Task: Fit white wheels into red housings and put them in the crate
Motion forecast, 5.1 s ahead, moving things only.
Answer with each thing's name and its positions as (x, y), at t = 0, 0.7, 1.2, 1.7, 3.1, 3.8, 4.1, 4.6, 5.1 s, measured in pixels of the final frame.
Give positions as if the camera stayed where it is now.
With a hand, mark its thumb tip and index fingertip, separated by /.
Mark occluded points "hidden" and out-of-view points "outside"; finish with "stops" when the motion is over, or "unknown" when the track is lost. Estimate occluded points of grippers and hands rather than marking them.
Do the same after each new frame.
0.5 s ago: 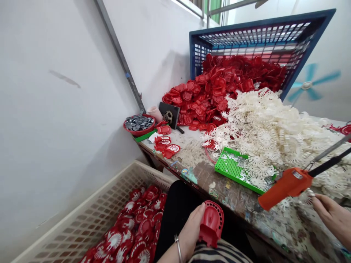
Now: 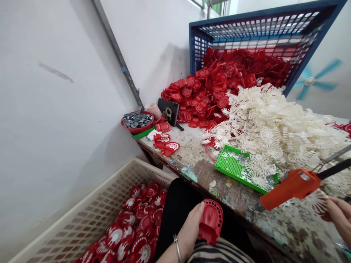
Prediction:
red plastic housing: (211, 220) (208, 211) (199, 213) (195, 204) (204, 218) (190, 215) (186, 214) (186, 214) (187, 206)
white fan-shaped wheel: (275, 200) (216, 212) (200, 207) (195, 198) (205, 212) (192, 209) (187, 208) (187, 209) (186, 199)
white spoked wheel with two prongs: hidden hidden hidden hidden hidden (206, 137) (203, 137) (200, 136) (185, 196)
left hand: (205, 202)/(210, 209) (196, 194)/(210, 201) (188, 193)/(204, 201) (193, 198)/(196, 192) (203, 207)/(202, 202) unknown

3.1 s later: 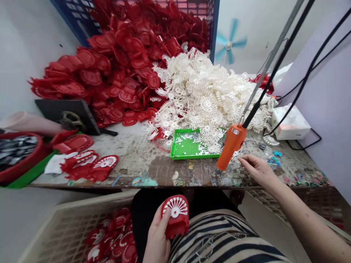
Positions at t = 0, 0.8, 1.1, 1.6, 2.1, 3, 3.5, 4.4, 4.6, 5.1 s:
red plastic housing: (176, 215) (161, 222) (156, 225) (156, 225) (151, 220) (159, 215) (162, 213) (167, 215) (169, 215) (172, 219)
white fan-shaped wheel: (175, 207) (161, 215) (155, 218) (155, 219) (147, 214) hidden hidden hidden hidden hidden
white spoked wheel with two prongs: hidden (141, 132) (142, 133) (137, 133) (132, 222) (144, 220) (147, 218) (160, 213) (163, 213) (169, 216)
orange electric screwdriver: (231, 146) (231, 146) (231, 146) (231, 146) (231, 146) (231, 146) (231, 146) (231, 146) (234, 143) (225, 143)
right hand: (239, 159)/(239, 163) (153, 156)/(155, 157) (145, 141)/(150, 136) (142, 137)/(147, 134) (148, 200)/(149, 199) (158, 229)/(157, 200) (162, 222)/(159, 199) (240, 151)/(253, 130) (230, 150)/(232, 137) (205, 153)/(214, 147)

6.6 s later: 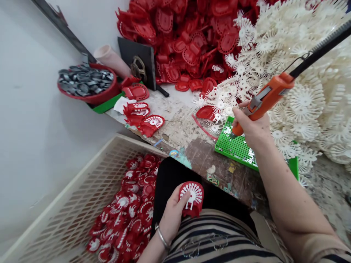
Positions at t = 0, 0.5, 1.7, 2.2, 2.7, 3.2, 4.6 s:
red plastic housing: (192, 199) (191, 198) (190, 198) (190, 197) (213, 179) (222, 180) (219, 182)
white spoked wheel with two prongs: (192, 195) (191, 195) (190, 195) (190, 193) (213, 175) (221, 175) (218, 177)
orange electric screwdriver: (263, 102) (265, 101) (265, 101) (269, 98) (276, 136) (281, 128) (270, 127)
left hand: (189, 191)/(189, 185) (188, 190)/(188, 185) (187, 191)/(187, 185) (187, 190)/(188, 184) (212, 170)/(211, 164) (222, 168)/(220, 163) (220, 171)/(219, 166)
right hand: (233, 109)/(240, 107) (234, 109)/(242, 107) (233, 109)/(241, 106) (237, 106)/(245, 105) (252, 120)/(258, 114) (249, 130)/(249, 119) (230, 143)/(234, 130)

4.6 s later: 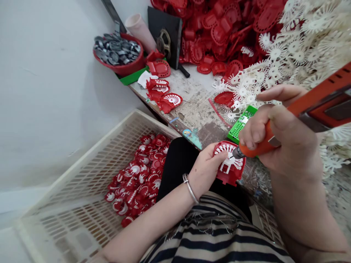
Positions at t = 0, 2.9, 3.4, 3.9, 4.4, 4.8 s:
orange electric screwdriver: (304, 110) hidden (316, 167) stops
red plastic housing: (224, 99) (224, 99) (224, 99) (224, 99) (225, 93) (256, 86)
left hand: (232, 152)/(231, 149) (174, 176)/(174, 168) (177, 173)/(179, 163) (177, 172)/(179, 163) stops

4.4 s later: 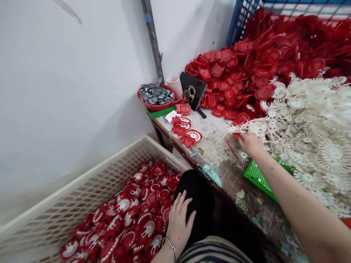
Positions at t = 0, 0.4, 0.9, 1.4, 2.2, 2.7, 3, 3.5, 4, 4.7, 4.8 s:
red plastic housing: (237, 135) (266, 137) (222, 202) (221, 225) (229, 235) (237, 241) (227, 233) (227, 227) (227, 224) (225, 225) (222, 221)
white fan-shaped wheel: hidden hidden (341, 237) (341, 237) outside (245, 232) (226, 220) (228, 218) (229, 215) (228, 218) (225, 217)
left hand: (190, 209)/(191, 200) (192, 208)/(191, 200) (225, 221)/(221, 201) (226, 225)/(224, 215) (231, 219)/(231, 217) (227, 224)/(236, 217) (215, 221)/(223, 210) (212, 212)/(224, 205) (212, 214)/(223, 205) (216, 216)/(224, 207) (220, 218)/(221, 207)
right hand: (240, 138)/(240, 140) (278, 132)/(267, 140) (234, 229)/(229, 206) outside outside (258, 244)/(250, 216) (230, 228)/(228, 209) (235, 221)/(232, 209) (234, 216)/(233, 206) (232, 220)/(232, 211) (231, 223)/(233, 208)

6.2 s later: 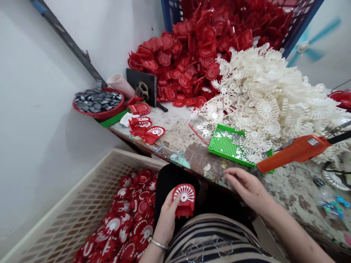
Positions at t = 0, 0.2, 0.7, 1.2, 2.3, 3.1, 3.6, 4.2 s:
red plastic housing: (184, 200) (185, 202) (184, 203) (184, 203) (185, 202) (189, 201) (179, 191) (203, 185)
white fan-shaped wheel: (184, 194) (186, 196) (184, 197) (184, 196) (185, 196) (190, 196) (179, 186) (204, 179)
green perforated screw tray: (239, 148) (239, 148) (236, 146) hidden (234, 153) (228, 164) (235, 169) (236, 173)
left hand: (181, 191)/(180, 186) (181, 194)/(181, 188) (179, 196)/(183, 189) (178, 195)/(182, 188) (180, 193)/(183, 188) (185, 194)/(187, 187) (178, 182)/(179, 175) (203, 173)/(206, 168)
right hand: (228, 174)/(223, 173) (234, 156)/(230, 157) (245, 148)/(245, 147) unknown

